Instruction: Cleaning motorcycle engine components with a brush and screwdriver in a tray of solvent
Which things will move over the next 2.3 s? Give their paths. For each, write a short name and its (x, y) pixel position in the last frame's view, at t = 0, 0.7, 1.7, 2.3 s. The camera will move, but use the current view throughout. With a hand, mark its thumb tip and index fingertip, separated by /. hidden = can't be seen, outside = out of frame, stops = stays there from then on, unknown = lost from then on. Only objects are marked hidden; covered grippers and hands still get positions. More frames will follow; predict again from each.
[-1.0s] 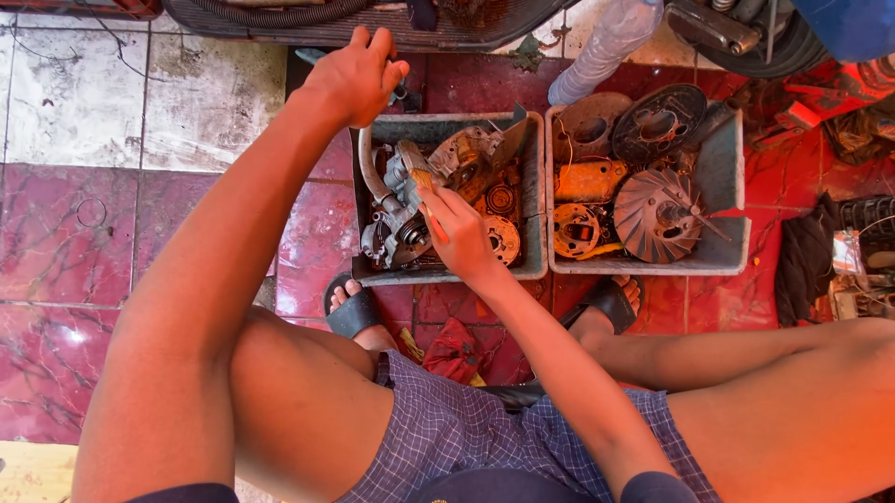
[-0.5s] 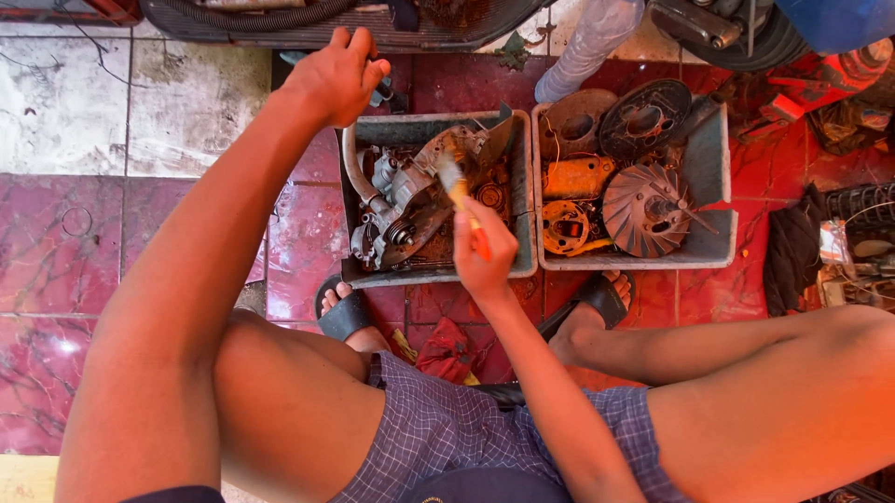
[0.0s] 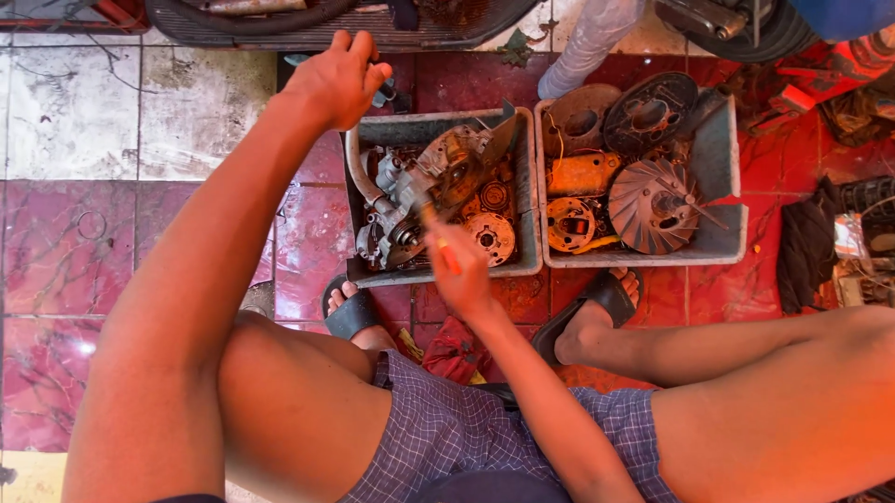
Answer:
paintbrush with yellow and red handle: (432, 225) (423, 241) (494, 182) (479, 183)
left hand: (389, 63)/(369, 63) (384, 62)/(369, 56) (383, 63)/(354, 49) (381, 62)/(351, 51)
right hand: (430, 237)/(424, 231) (422, 249)/(417, 237) (495, 200)/(497, 181) (476, 185)/(470, 168)

